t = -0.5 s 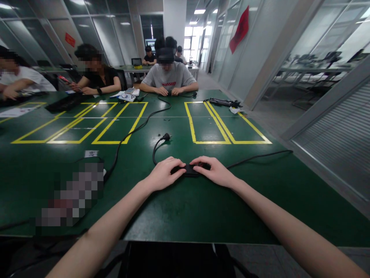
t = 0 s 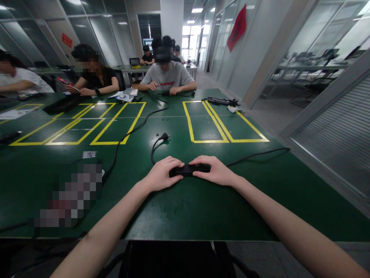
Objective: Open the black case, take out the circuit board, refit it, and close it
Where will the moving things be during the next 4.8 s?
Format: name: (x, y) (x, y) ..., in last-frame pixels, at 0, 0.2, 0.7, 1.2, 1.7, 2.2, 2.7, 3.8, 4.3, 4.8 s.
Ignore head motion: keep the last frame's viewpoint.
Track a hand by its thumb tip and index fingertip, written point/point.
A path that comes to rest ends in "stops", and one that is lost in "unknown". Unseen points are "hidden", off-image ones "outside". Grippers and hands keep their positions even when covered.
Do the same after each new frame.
black plastic case base: (187, 172) (187, 172) (187, 169) (186, 171) (186, 171) (188, 168) (187, 166) (253, 124) (251, 140) (249, 141)
black plastic case lid: (187, 168) (187, 168) (187, 165) (186, 166) (186, 166) (188, 163) (187, 162) (254, 119) (252, 138) (249, 135)
left hand: (180, 177)/(184, 169) (181, 177)/(184, 170) (184, 174)/(184, 165) (185, 176)/(186, 164) (186, 175)/(186, 163) (182, 169)/(185, 159) (186, 170)/(184, 160) (187, 173)/(191, 162) (186, 175)/(188, 169) (185, 174)/(187, 170)
right hand: (193, 173)/(189, 168) (194, 173)/(189, 168) (190, 172)/(187, 165) (190, 175)/(188, 166) (192, 172)/(185, 166) (189, 172)/(185, 161) (190, 168)/(187, 161) (245, 121)/(254, 125) (241, 139)/(246, 137) (251, 134)/(251, 134)

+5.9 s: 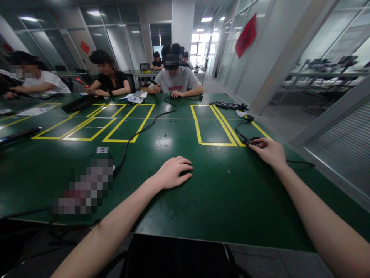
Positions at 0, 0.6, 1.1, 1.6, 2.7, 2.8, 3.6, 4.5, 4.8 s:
black plastic case base: (259, 146) (257, 147) (257, 147) (257, 146) (195, 178) stops
black plastic case lid: (259, 142) hidden hidden hidden (193, 170) (192, 170) (194, 164) (192, 160) (190, 157)
green circuit board with attached power cord: hidden (256, 141) hidden hidden (193, 179) (192, 179) (192, 174) (192, 169) (190, 169)
left hand: (191, 175)/(193, 172) (191, 175)/(193, 171) (191, 175)/(193, 172) (191, 175)/(193, 172) (191, 186)/(190, 178) (192, 186)/(189, 178) (195, 188)/(197, 167) (189, 173)/(192, 166) (180, 169)/(183, 167)
right hand: (247, 145)/(251, 144) (251, 144)/(262, 141) unknown

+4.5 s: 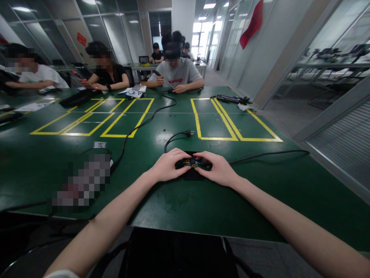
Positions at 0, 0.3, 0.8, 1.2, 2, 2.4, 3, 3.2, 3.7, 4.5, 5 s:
black plastic case base: (194, 176) (194, 176) (194, 176) (194, 176) (194, 176) (194, 176) (194, 176) (194, 172) (192, 166) stops
green circuit board with attached power cord: (191, 164) (189, 164) (190, 162) (190, 159) (190, 156) (191, 157) (193, 170) (193, 167) (191, 163) stops
left hand: (188, 167)/(192, 160) (179, 164)/(183, 162) (179, 161)/(182, 157) (179, 159)/(183, 156) (177, 155)/(178, 157) (178, 158)/(178, 159) (181, 168)/(179, 167) (181, 164)/(178, 165) (178, 161)/(178, 161) (178, 161)/(179, 163) (185, 168)/(184, 152)
right hand: (197, 169)/(192, 158) (196, 168)/(190, 157) (197, 166)/(189, 153) (201, 157)/(199, 156) (209, 146)/(223, 157) (209, 149)/(224, 158) (207, 155)/(224, 160) (208, 152)/(225, 159) (206, 155)/(207, 160) (203, 163)/(202, 167) (200, 155)/(192, 149)

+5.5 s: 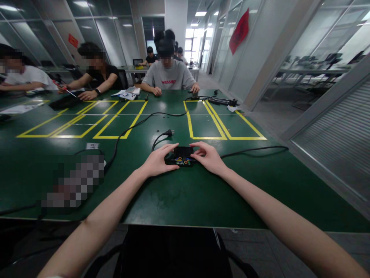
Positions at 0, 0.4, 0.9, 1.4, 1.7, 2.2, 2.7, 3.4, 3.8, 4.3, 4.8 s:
black plastic case base: (183, 164) (183, 164) (183, 164) (183, 164) (183, 164) (184, 163) (184, 162) (187, 163) (186, 166) (188, 161) (190, 166)
black plastic case lid: (183, 151) (182, 153) (182, 153) (183, 153) (183, 153) (184, 158) (184, 158) (187, 159) (186, 161) (187, 158) (190, 161)
left hand: (178, 167)/(180, 145) (177, 167)/(180, 146) (178, 167)/(181, 149) (178, 167)/(181, 148) (178, 167)/(180, 148) (179, 162)/(180, 158) (181, 165)/(184, 157) (185, 166)/(187, 157) (182, 158)/(187, 157) (184, 162)/(187, 156) (182, 166)/(190, 156)
right hand: (191, 155)/(187, 148) (190, 154)/(188, 149) (191, 154)/(189, 149) (192, 154)/(190, 149) (191, 155)/(191, 151) (191, 165)/(190, 158) (188, 166)/(187, 160) (189, 164)/(188, 160) (192, 163)/(187, 163) (187, 159)/(189, 162) (192, 152)/(197, 167)

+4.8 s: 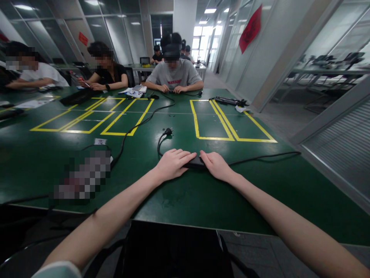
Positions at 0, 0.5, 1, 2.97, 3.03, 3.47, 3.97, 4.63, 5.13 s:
black plastic case base: (195, 165) (193, 166) (194, 167) (251, 141) (250, 141) (250, 140) (250, 140) (247, 142) (247, 142)
black plastic case lid: (195, 161) (193, 162) (194, 163) (254, 137) (254, 137) (252, 135) hidden hidden hidden
green circuit board with attached power cord: hidden hidden hidden (252, 139) (251, 139) (255, 139) (254, 140) (250, 138) (262, 138)
left hand: (186, 166)/(195, 156) (188, 168)/(191, 157) (192, 170)/(191, 161) (189, 166)/(189, 168) stops
right hand: (197, 151)/(202, 167) (192, 169)/(194, 164) (196, 170)/(200, 165) (261, 134)/(263, 130) (258, 135)/(262, 131) (244, 140)/(253, 140) (244, 140)/(248, 141) (239, 142)/(251, 136) (251, 138)/(257, 137)

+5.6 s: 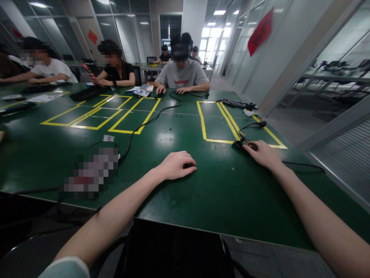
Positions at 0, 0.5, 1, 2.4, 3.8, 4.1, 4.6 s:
black plastic case base: (228, 167) (191, 196) (198, 171) stops
black plastic case lid: hidden hidden (192, 167) (194, 164) (195, 150) stops
green circuit board with attached power cord: (238, 160) (195, 181) (200, 177) (196, 175) (195, 161) stops
left hand: (195, 168)/(195, 169) (202, 189)/(192, 173) (199, 190)/(195, 171) (197, 186)/(199, 171) (184, 160)/(189, 158) (185, 160)/(190, 156) (184, 157)/(185, 159)

